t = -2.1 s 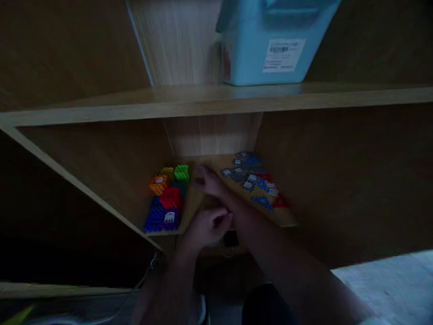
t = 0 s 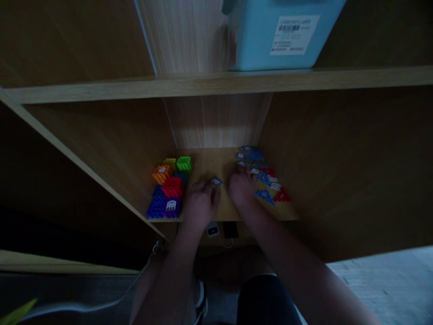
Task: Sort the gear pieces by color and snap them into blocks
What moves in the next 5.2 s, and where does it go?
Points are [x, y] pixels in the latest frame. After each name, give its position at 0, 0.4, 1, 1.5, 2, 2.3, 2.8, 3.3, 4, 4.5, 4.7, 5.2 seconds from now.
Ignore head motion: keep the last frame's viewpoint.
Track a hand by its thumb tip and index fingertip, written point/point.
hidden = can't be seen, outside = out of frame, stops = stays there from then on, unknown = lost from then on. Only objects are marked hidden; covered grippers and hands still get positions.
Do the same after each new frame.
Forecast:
gray square gear piece: hidden hidden [222, 172] [213, 177] [214, 177] [213, 181] [214, 184] [218, 180] [217, 177] [210, 179] [212, 181] [212, 182]
left hand: [216, 193]/[216, 188] [216, 192]/[214, 185] [214, 191]/[211, 186] [206, 191]/[206, 182] [205, 191]/[208, 184] [206, 187]/[204, 177] [206, 188]/[211, 182] [205, 190]/[211, 182] [208, 192]/[213, 184] [205, 185]/[207, 183] [208, 187]/[211, 184] [204, 188]/[208, 182]
right hand: [234, 177]/[231, 174] [235, 176]/[232, 171] [224, 177]/[225, 173] [217, 183]/[216, 172] [216, 183]/[216, 172] [217, 178]/[217, 173] [216, 183]/[215, 180] [217, 182]/[215, 182] [218, 176]/[222, 172] [216, 180]/[214, 177] stops

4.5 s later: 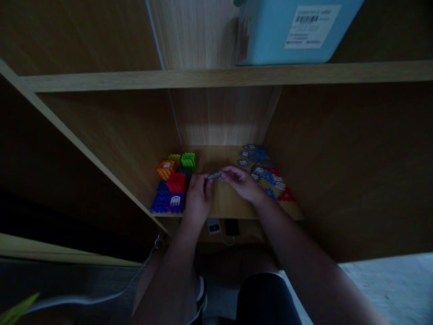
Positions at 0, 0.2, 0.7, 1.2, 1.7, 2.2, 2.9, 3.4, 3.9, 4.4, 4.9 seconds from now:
left hand: [209, 181]/[211, 179] [212, 184]/[215, 181] [208, 184]/[212, 179] [209, 183]/[213, 180] [208, 183]/[210, 175] [209, 184]/[212, 181] [210, 183]/[212, 178] [217, 188]/[219, 188] [218, 189]/[216, 186] stops

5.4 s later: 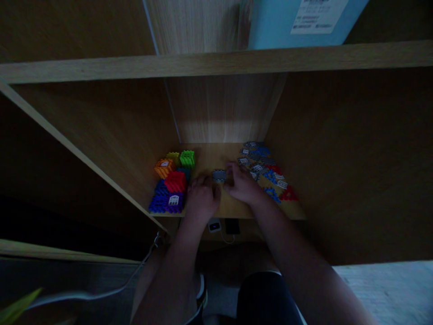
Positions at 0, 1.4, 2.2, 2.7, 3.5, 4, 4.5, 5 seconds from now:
right hand: [226, 185]/[224, 166] [226, 182]/[222, 171] [226, 182]/[223, 179] [226, 183]/[224, 177] [225, 183]/[222, 174] stops

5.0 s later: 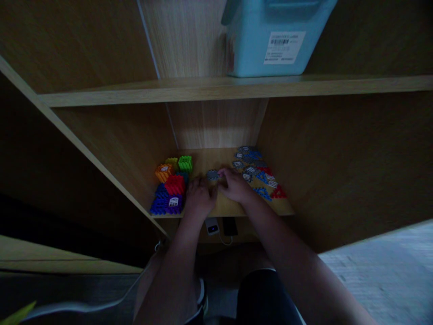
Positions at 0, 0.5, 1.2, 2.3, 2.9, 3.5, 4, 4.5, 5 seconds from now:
gray gear piece with window sticker: [247, 177] [240, 175] [231, 173] [211, 181] [212, 177] [209, 177] [212, 172] stops
right hand: [220, 184]/[218, 175] [229, 177]/[224, 173] [228, 176]/[230, 171] [214, 182]/[218, 180] [213, 185]/[219, 178] [213, 184]/[212, 176] [216, 177]/[216, 173] stops

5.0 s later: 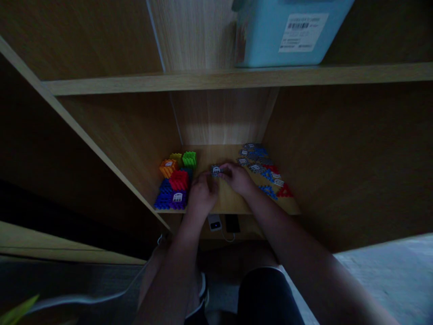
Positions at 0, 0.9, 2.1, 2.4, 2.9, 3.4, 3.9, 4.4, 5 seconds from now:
right hand: [220, 174]/[219, 170] [221, 175]/[219, 171] [228, 173]/[226, 168] stops

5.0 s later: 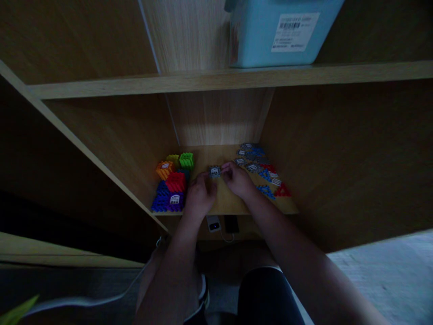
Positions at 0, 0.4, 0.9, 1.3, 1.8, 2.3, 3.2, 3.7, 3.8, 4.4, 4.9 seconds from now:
gray gear piece with window sticker: [252, 167] hidden hidden hidden hidden hidden [217, 179] [209, 177] [210, 177] [211, 176] [212, 172]
left hand: [214, 184]/[210, 174] [213, 184]/[210, 174] [213, 184]/[209, 174] [212, 184]/[209, 175] [212, 184]/[210, 176] [211, 184]/[210, 176] [220, 186]/[219, 182] [207, 181]/[211, 179] [207, 182]/[211, 179] [206, 182]/[210, 175] [214, 182]/[211, 172]
right hand: [225, 174]/[222, 169] [240, 170]/[240, 163] [244, 170]/[243, 163] [245, 168]/[243, 162] [232, 170]/[240, 169] [234, 170]/[239, 169] [217, 173]/[217, 170] [214, 177]/[213, 175] [214, 178]/[213, 177] [214, 180]/[215, 175] [216, 178]/[218, 173]

